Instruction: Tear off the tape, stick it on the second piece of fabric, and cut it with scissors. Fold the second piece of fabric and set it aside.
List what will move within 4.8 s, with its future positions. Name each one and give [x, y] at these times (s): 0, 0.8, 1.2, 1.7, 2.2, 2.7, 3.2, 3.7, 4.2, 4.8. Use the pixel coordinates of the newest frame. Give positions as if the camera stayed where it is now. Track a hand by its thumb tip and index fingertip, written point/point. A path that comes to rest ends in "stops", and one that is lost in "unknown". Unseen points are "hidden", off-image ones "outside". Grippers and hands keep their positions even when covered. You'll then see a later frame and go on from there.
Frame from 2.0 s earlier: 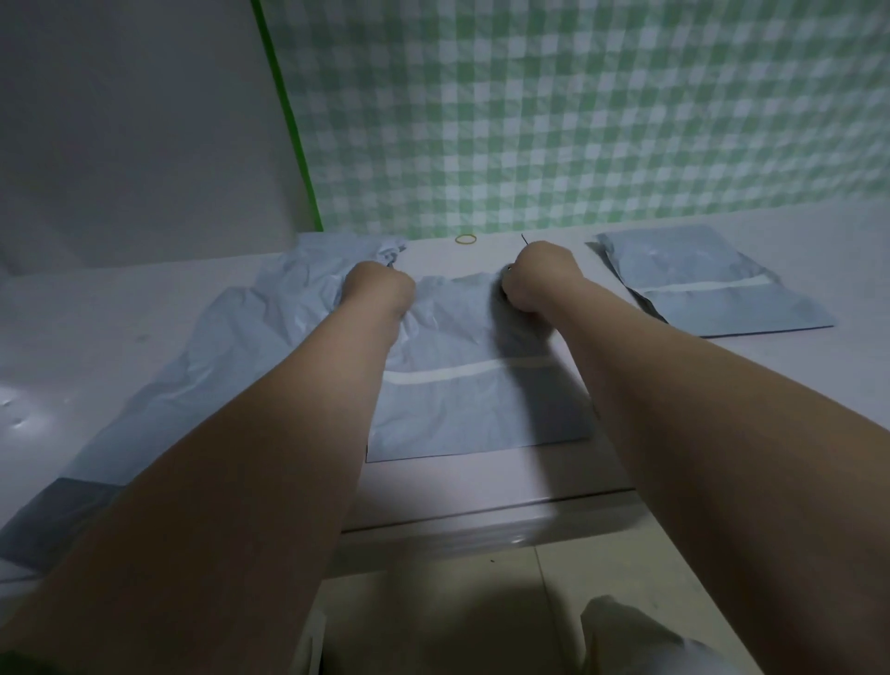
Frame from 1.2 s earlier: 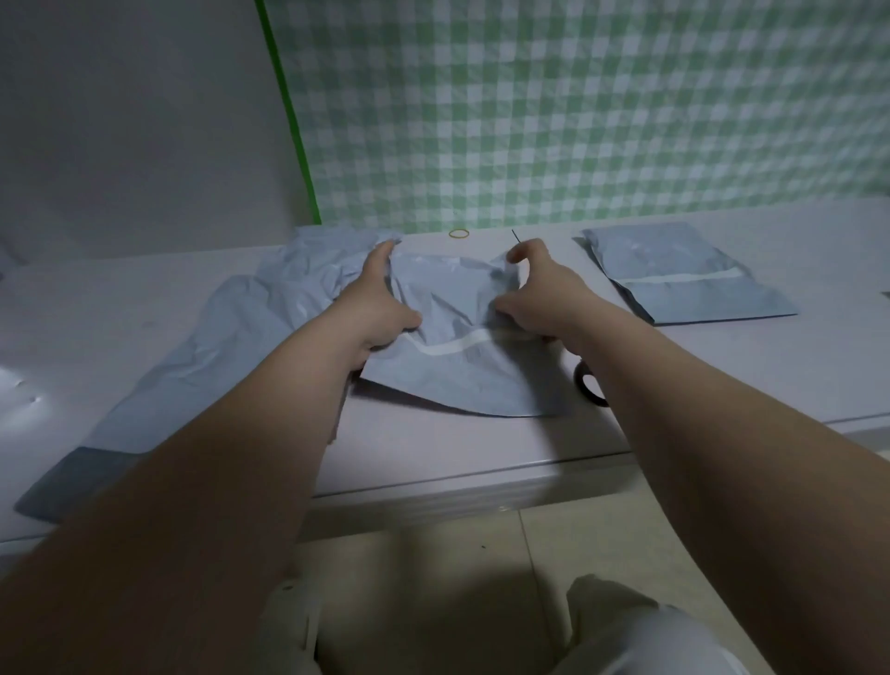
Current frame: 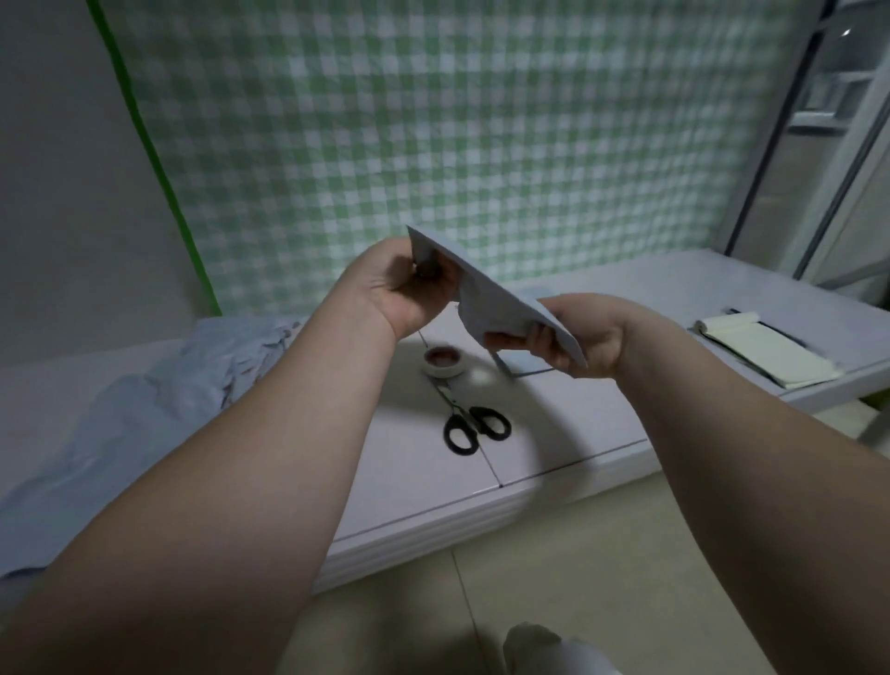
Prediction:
light blue-grey plastic mailer with white tape strip: [494, 302] [565, 353] [561, 358] [545, 358] [532, 335] [544, 344] [553, 336] stops
light blue-grey plastic mailer with dark flap: [118, 434] [118, 434] [118, 434] [118, 434] [118, 434] [118, 434] [118, 434] [218, 452] [215, 448] [353, 368]
left hand: [436, 271]/[445, 241] [540, 363]/[553, 337] [514, 352]/[513, 320] [515, 344]/[491, 331] [505, 332]/[481, 315] [504, 341]/[491, 321] [357, 336]/[375, 321] [81, 430]/[71, 415] [76, 422]/[77, 433] [253, 337]/[259, 339]
right hand: [506, 317]/[490, 326] [598, 338]/[578, 328] [592, 328]/[580, 320] [558, 331]/[547, 299] [555, 314]/[540, 286] [591, 327]/[590, 319] [414, 322]/[397, 313] [203, 413]/[211, 406] [195, 382]/[187, 386] [365, 321]/[349, 324]

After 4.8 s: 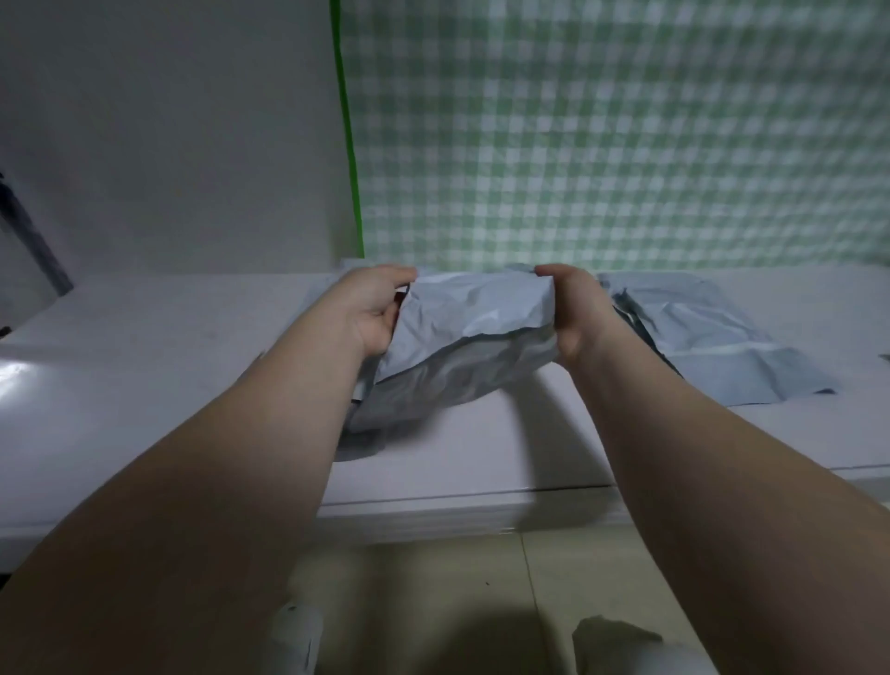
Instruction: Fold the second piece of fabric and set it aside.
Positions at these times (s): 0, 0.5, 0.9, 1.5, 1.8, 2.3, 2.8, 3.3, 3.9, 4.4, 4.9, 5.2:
light blue-grey plastic mailer with dark flap: [459, 331] [494, 363] [487, 376] [485, 371] [486, 373] [483, 367] [486, 342] [485, 341] [488, 348] stops
left hand: [424, 281]/[434, 284] [453, 303]/[449, 306] [449, 312]/[451, 319] [419, 406]/[429, 396] [410, 430]/[424, 425] [410, 421]/[431, 412] [416, 365]/[399, 396] [405, 342]/[404, 375] [423, 365]/[420, 361] [499, 405]/[502, 376] [473, 399]/[463, 358] [470, 399]/[445, 353]
right hand: [529, 283]/[504, 285] [531, 295]/[526, 309] [531, 311]/[532, 312] [577, 380]/[557, 372] [581, 395]/[552, 387] [592, 417]/[552, 384] [573, 380]/[592, 417] [578, 367]/[583, 395] [579, 377]/[576, 389] [533, 398]/[529, 392] [506, 398]/[508, 386] [508, 395]/[515, 385]

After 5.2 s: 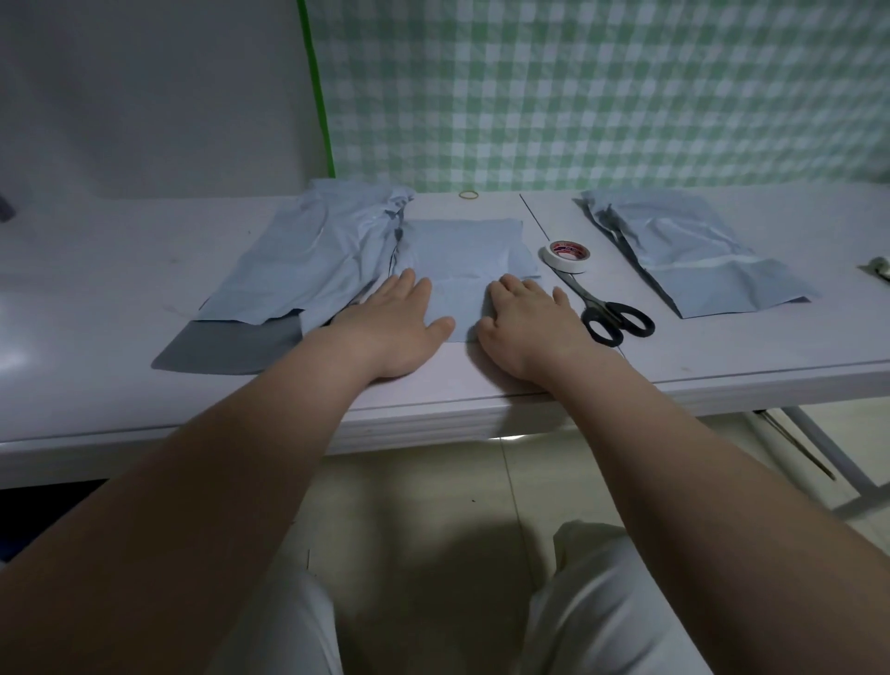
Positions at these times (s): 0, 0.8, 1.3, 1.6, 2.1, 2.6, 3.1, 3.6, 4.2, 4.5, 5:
left hand: [448, 315]/[422, 272] [393, 301]/[390, 274] [419, 307]/[429, 286] [464, 355]/[466, 316] [367, 309]/[395, 288] [378, 335]/[411, 338] [452, 329]/[461, 332] [439, 345]/[433, 354] [383, 340]/[385, 346] [450, 283]/[461, 285] [457, 323]/[457, 285]
right hand: [485, 310]/[493, 303] [549, 293]/[546, 284] [557, 300]/[557, 278] [552, 300]/[549, 286] [539, 294]/[530, 297] [545, 301]/[534, 300] [466, 319]/[461, 320] [502, 322]/[501, 326] [559, 328]/[533, 329] [502, 294]/[478, 287] [478, 316]/[482, 287]

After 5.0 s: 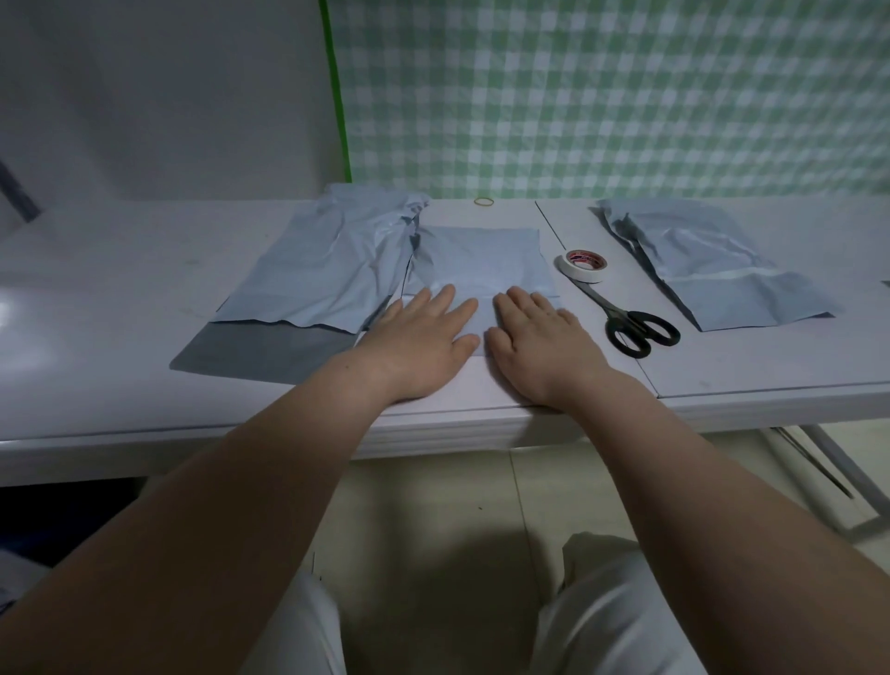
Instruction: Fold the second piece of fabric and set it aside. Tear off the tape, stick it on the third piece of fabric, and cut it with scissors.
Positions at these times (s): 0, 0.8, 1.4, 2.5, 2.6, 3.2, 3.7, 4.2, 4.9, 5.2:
roll of white tape with red core: [584, 264] [584, 264] [584, 264] [523, 260] [526, 270] [519, 256] [512, 260] [507, 258] [501, 260] [494, 261]
left hand: [473, 331]/[472, 293] [444, 334]/[455, 299] [399, 330]/[417, 296] [509, 244]/[529, 193] [513, 253]/[536, 210] [496, 249]/[500, 226] [479, 250]/[491, 241] [476, 226]/[491, 220] [455, 240]/[465, 250] [463, 249]/[478, 263]
right hand: [493, 324]/[497, 295] [521, 338]/[522, 307] [588, 343]/[545, 303] [538, 242]/[520, 259] [543, 236]/[525, 255] [475, 292]/[490, 268] [505, 303]/[518, 288] [501, 290]/[515, 281] [482, 252]/[491, 276] [483, 250]/[491, 273]

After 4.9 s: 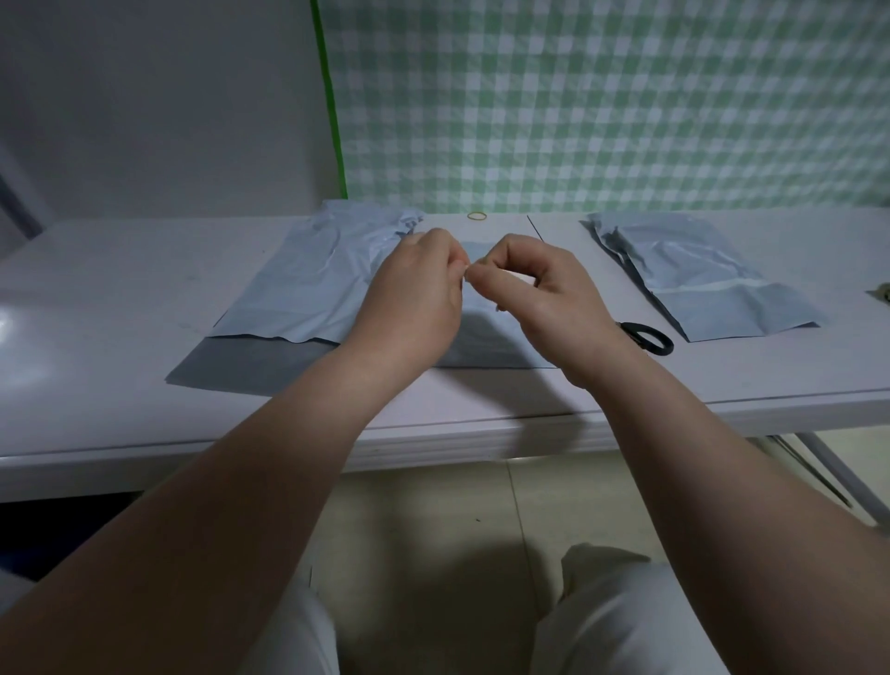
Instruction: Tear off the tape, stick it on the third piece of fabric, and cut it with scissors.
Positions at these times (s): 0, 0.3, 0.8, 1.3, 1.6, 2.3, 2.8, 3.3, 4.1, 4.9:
roll of white tape with red core: [489, 276] [483, 277] [489, 266] [471, 260] [457, 271] [451, 277] [451, 293] [451, 293] [443, 296] [440, 296]
left hand: [445, 256]/[455, 266] [453, 265]/[468, 279] [442, 256]/[450, 274] [413, 251]/[418, 261] [402, 270]/[405, 280] [398, 281]/[395, 293] [405, 293]/[398, 302] [405, 291]/[405, 299] [404, 301]/[393, 304] [403, 294]/[397, 295]
right hand: [470, 269]/[480, 292] [471, 267]/[481, 288] [456, 259]/[478, 279] [433, 244]/[438, 258] [421, 249]/[434, 265] [417, 258]/[438, 270] [419, 276]/[438, 288] [420, 278]/[436, 289] [409, 273]/[435, 293] [397, 278]/[433, 298]

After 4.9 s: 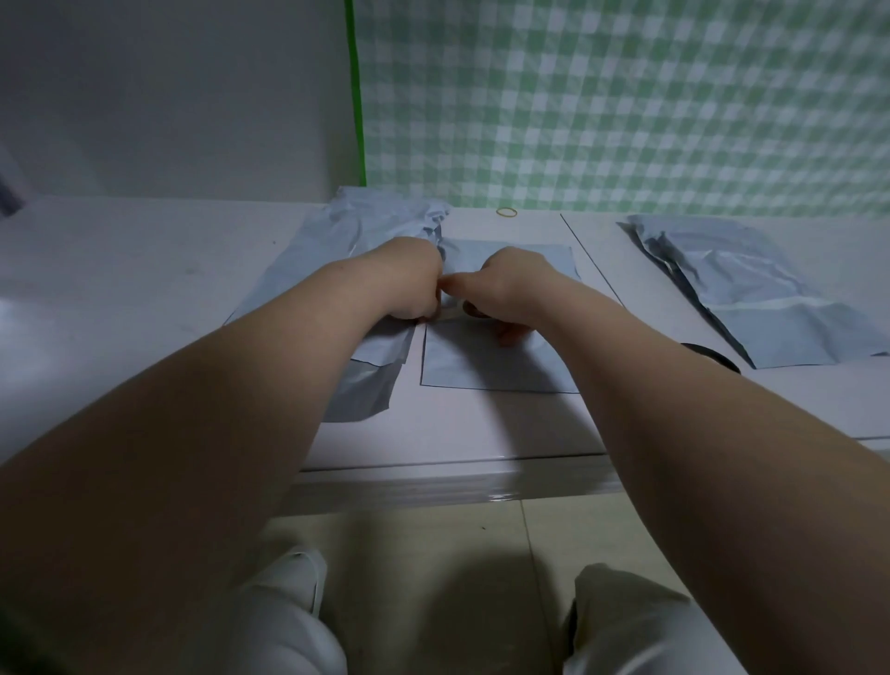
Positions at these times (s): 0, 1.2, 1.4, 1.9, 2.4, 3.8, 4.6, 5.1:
roll of white tape with red core: [481, 306] [477, 304] [478, 302] [490, 302] [513, 301] [532, 290] stops
left hand: [434, 299]/[425, 299] [468, 345]/[449, 299] [473, 341]/[446, 297] [479, 345]/[445, 299] [477, 345]/[447, 299] [515, 341]/[465, 292] [514, 341]/[489, 295] [533, 343]/[493, 296]
right hand: [431, 284]/[471, 308] [443, 263]/[474, 285] [447, 266]/[489, 295] [453, 277]/[499, 290] [471, 275]/[506, 283] [559, 272]/[556, 277] [551, 285]/[537, 269] [547, 290]/[549, 248]

